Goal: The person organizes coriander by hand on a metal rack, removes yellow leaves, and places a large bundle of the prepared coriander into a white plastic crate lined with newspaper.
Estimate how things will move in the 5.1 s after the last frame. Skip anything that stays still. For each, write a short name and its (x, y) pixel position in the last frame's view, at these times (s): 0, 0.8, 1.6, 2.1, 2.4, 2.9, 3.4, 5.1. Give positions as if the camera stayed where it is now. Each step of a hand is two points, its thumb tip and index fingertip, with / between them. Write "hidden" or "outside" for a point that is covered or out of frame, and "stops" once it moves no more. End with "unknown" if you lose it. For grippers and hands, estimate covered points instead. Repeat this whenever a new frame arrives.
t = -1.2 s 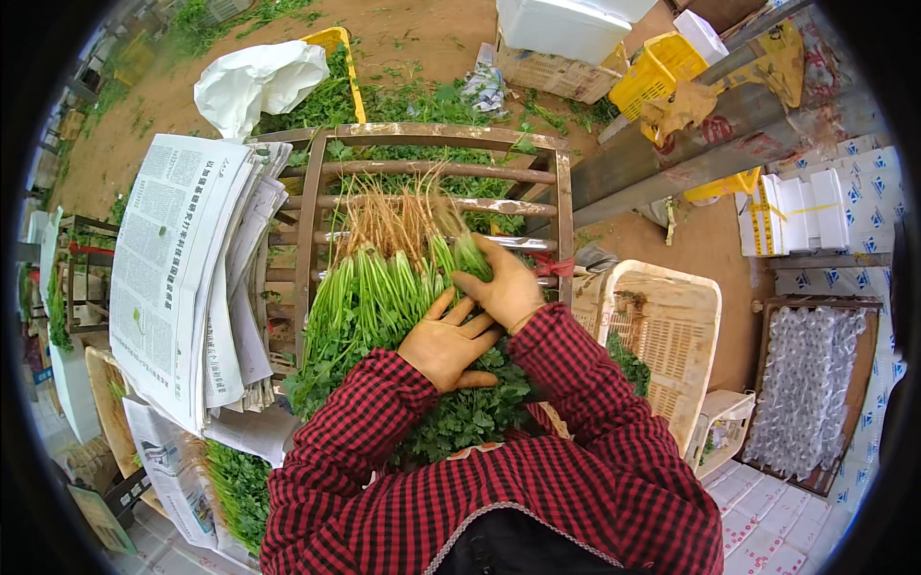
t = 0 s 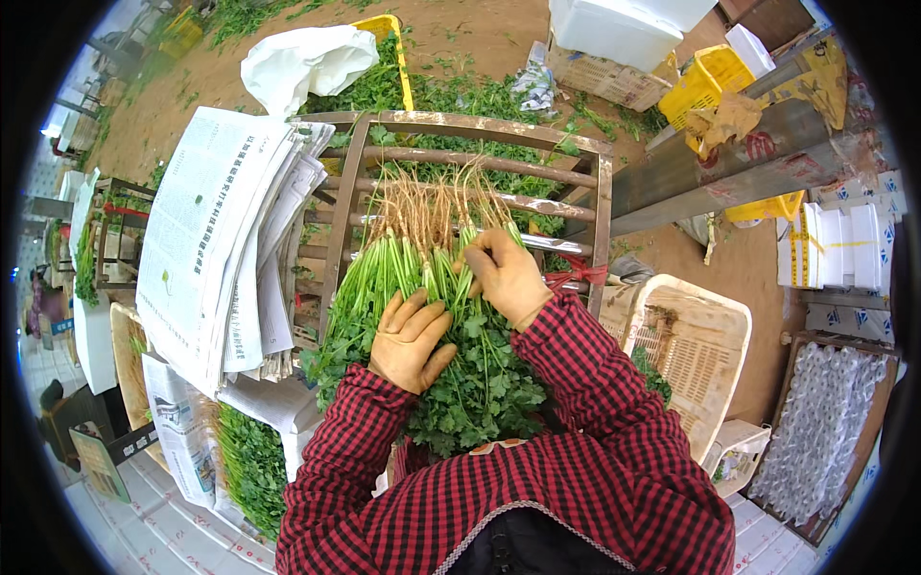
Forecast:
large bundle of coriander with roots: (429, 309) (429, 309) (429, 309) (429, 309) (429, 309) (429, 309) (429, 309) (456, 317)
small handful of coriander sprigs: hidden (494, 392) (716, 121) hidden hidden hidden hidden hidden
long-stemmed coriander sprigs: hidden hidden (516, 399) (483, 418) (496, 437) (479, 436) (756, 183) hidden
left hand: (447, 347)/(443, 312) (455, 278)/(480, 258) (458, 275)/(483, 258) (456, 285)/(505, 269) (459, 283)/(505, 270) (457, 283)/(503, 269) (458, 281)/(508, 269) (429, 263)/(413, 224)
right hand: (471, 249)/(474, 253) (525, 441)/(510, 423) (788, 217)/(774, 149) (505, 408)/(486, 386) (539, 484)/(502, 477) (501, 437)/(492, 417) (702, 257)/(706, 190) (415, 217)/(442, 183)

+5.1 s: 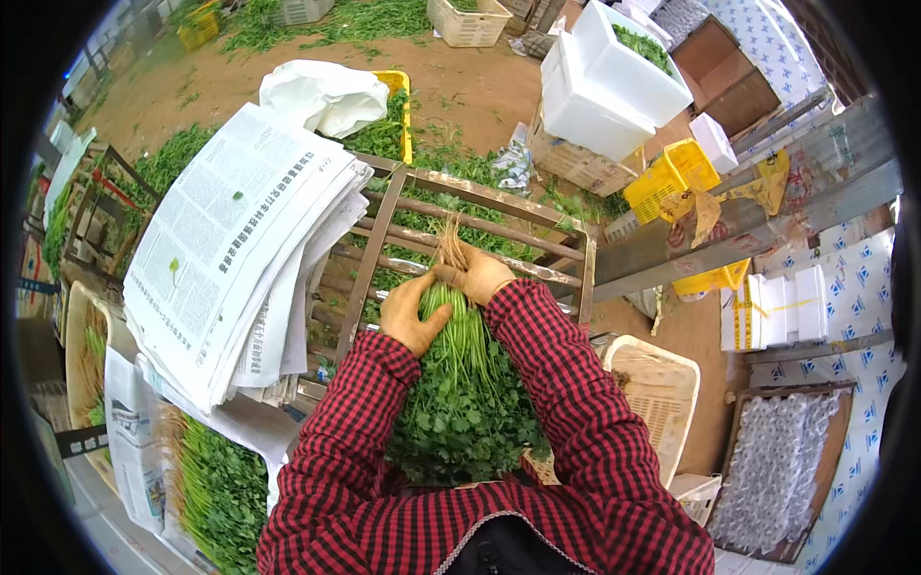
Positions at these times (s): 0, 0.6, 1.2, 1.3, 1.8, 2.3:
large bundle of coriander with roots: (460, 359) (483, 383) (482, 283) (563, 268) (503, 284) (475, 398)
left hand: (444, 308)/(431, 273) (476, 362)/(482, 322) (374, 349)/(364, 326) (371, 352)/(362, 331) stops
right hand: (438, 266)/(454, 241) (477, 299)/(463, 271) (608, 247)/(592, 222) (652, 216)/(645, 192) (609, 212)/(610, 197) (622, 417)/(616, 371)

